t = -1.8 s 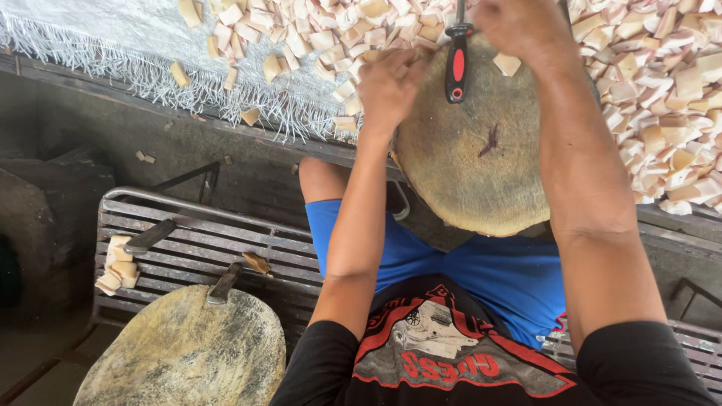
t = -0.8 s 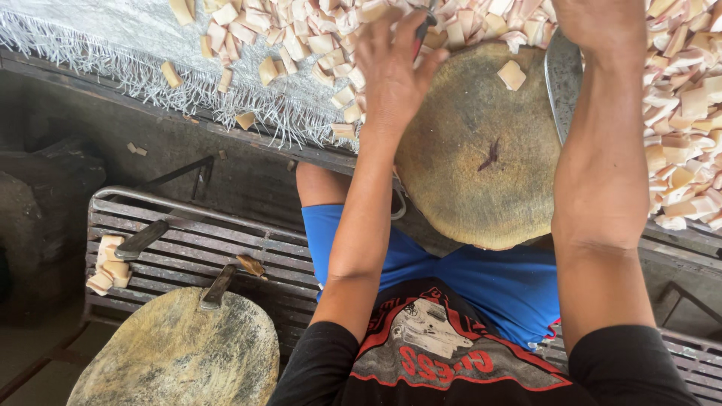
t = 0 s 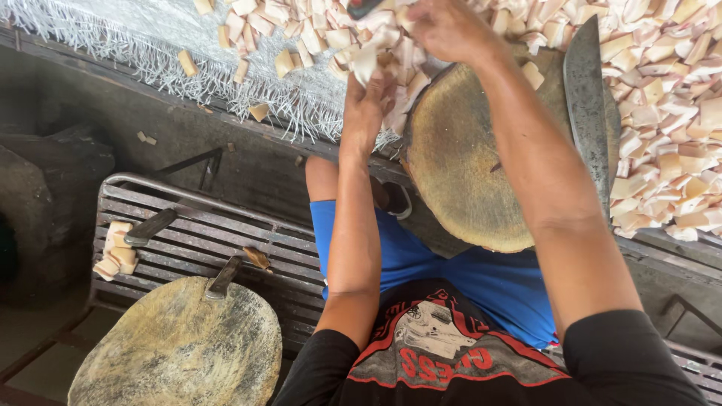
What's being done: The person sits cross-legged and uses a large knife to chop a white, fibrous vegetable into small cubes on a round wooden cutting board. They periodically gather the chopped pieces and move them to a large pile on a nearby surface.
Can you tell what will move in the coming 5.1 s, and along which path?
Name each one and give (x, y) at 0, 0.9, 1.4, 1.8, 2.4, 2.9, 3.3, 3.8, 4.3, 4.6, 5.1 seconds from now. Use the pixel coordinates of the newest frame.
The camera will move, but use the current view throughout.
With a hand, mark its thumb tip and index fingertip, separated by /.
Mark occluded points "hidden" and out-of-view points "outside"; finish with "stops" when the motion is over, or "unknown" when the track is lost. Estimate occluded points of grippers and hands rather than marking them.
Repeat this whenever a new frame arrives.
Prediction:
large knife with wooden handle: (589, 130) (589, 130) (643, 202) (664, 276) outside outside outside outside (714, 366) outside outside
long white strip: (368, 59) (403, 94) (397, 104) (562, 215) (589, 242) (584, 249) (593, 248) (596, 246) (586, 246) (583, 248) (587, 239)
flat white strip: hidden hidden (438, 123) (575, 213) (605, 204) (605, 204) (605, 204) (605, 204) (605, 204) (605, 204) (598, 195)
left hand: (376, 72)/(372, 64) (398, 113)/(394, 98) (415, 132)/(404, 108) (551, 205)/(552, 183) (575, 253)/(598, 235) (568, 262)/(591, 243) (575, 266)/(586, 248) (583, 264)/(592, 247) (580, 262)/(587, 246) (580, 267)/(588, 243) (543, 192)/(585, 158)
right hand: (415, 34)/(408, 13) (501, 94)/(510, 63) (607, 245)/(640, 233) (599, 274)/(608, 262) (604, 328)/(643, 309) (609, 344)/(639, 325) (611, 343)/(646, 328) (613, 347)/(649, 336) (602, 348)/(633, 333) (642, 371)/(695, 373) (623, 359)/(661, 342)

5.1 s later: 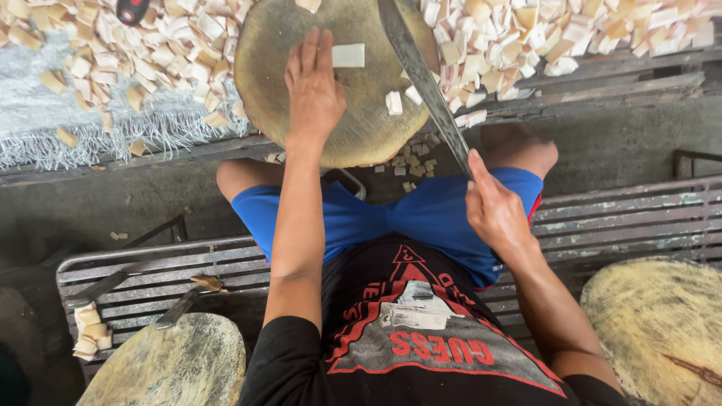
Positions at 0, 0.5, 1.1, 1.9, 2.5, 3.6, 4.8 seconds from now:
large knife with wooden handle: (434, 101) (457, 90) (434, 113) (456, 97) (441, 107) (414, 120) (339, 70)
flat white strip: (338, 55) (363, 73) (398, 112) (391, 118) (399, 105) (389, 113) hidden
left hand: (332, 84)/(323, 35) (355, 94)/(357, 70) (383, 134)/(380, 117) (380, 132)/(378, 127) (387, 133)/(382, 116) (389, 126)/(383, 123) (413, 117)/(415, 67)
right hand: (471, 186)/(474, 149) (488, 163)/(490, 130) (472, 182)/(471, 147) (478, 182)/(487, 152) (481, 195)/(486, 164) (468, 198)/(461, 163) (445, 118)/(483, 82)

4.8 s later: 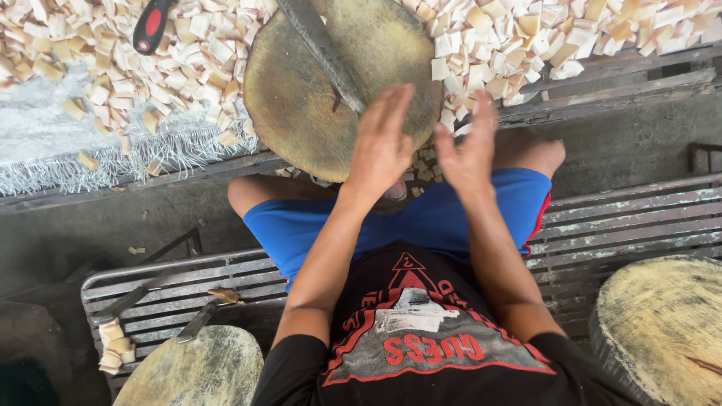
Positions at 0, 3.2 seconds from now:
left hand: (407, 131)/(405, 84) outside
right hand: (440, 128)/(476, 92) outside

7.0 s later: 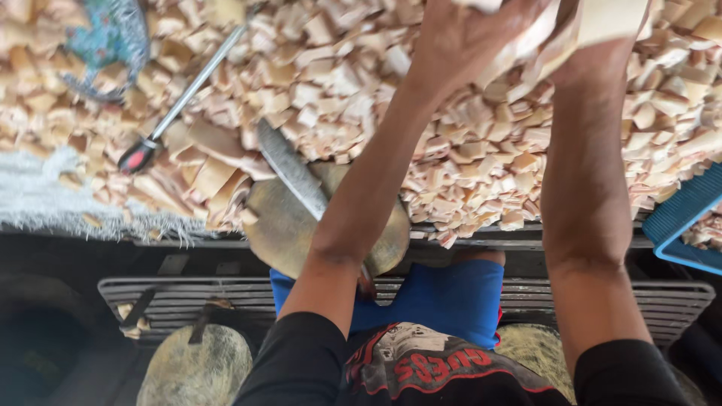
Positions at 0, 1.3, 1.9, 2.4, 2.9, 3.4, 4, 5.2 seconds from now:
large knife with wooden handle: (310, 197) (310, 197) (369, 202) (489, 241) (537, 319) (560, 314) (456, 276) (328, 283)
honing steel with red and black handle: (186, 99) (186, 99) (136, 165) (149, 299) (430, 370) (460, 383) (392, 361) (397, 324)

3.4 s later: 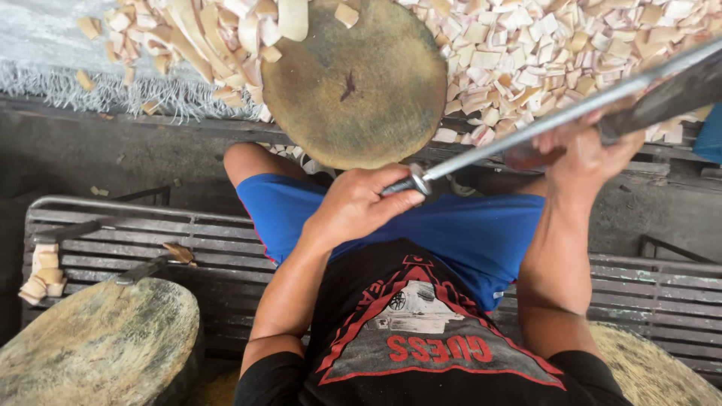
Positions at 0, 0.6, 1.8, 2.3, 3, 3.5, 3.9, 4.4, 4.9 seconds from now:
large knife with wooden handle: (660, 104) (493, 135) (331, 136) (644, 80) (587, 76) (497, 87) (399, 127) (581, 55) (369, 105)
honing steel with red and black handle: (530, 133) (426, 133) (437, 101) (517, 117) (427, 106) (432, 76) (398, 75) (408, 103) (297, 72)
left hand: (415, 195)/(413, 174) (366, 204)/(364, 191) (370, 171)/(371, 170) (415, 168)/(417, 151) (357, 174)/(355, 158) (373, 130)/(371, 116) (362, 132)/(360, 128) (358, 175)/(360, 167) (287, 108)/(284, 102)
right hand: (552, 135)/(556, 140) (541, 169)/(549, 160) (441, 169)/(450, 161) (551, 120)/(558, 113) (572, 133)/(578, 134) (456, 182)/(463, 178) (423, 190)/(429, 187) (558, 118)/(563, 112) (395, 193)/(400, 188)

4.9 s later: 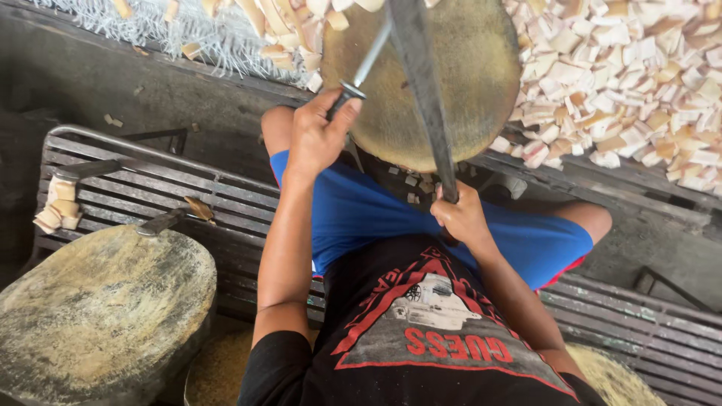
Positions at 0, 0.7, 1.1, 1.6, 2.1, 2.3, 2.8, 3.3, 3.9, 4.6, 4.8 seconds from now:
large knife with wooden handle: (429, 107) outside outside outside (444, 34) (503, 67) (517, 131) (511, 138) (568, 150) (536, 144) (592, 146)
honing steel with red and black handle: (370, 60) outside outside stops
handful of pale strips: hidden hidden hidden outside outside outside (415, 31) (407, 31) (407, 40) stops
long white strip: hidden hidden hidden hidden hidden hidden (443, 81) (440, 63) (501, 129) (496, 130) (495, 130)
left hand: (359, 101)/(354, 92) (258, 8)/(249, 10) outside outside outside outside (425, 71)/(421, 41) (425, 91)/(414, 67) (460, 136)/(490, 117) (449, 137)/(484, 126) (453, 139)/(487, 126)
right hand: (437, 206)/(444, 203) (329, 41)/(333, 21) (358, 37)/(357, 26) (368, 66)/(367, 52) (429, 106)/(430, 82) (484, 132)/(481, 121) (505, 184)/(502, 180) (510, 187)/(506, 184) (547, 216)/(579, 188) (541, 223)/(559, 191) (565, 223)/(597, 200)

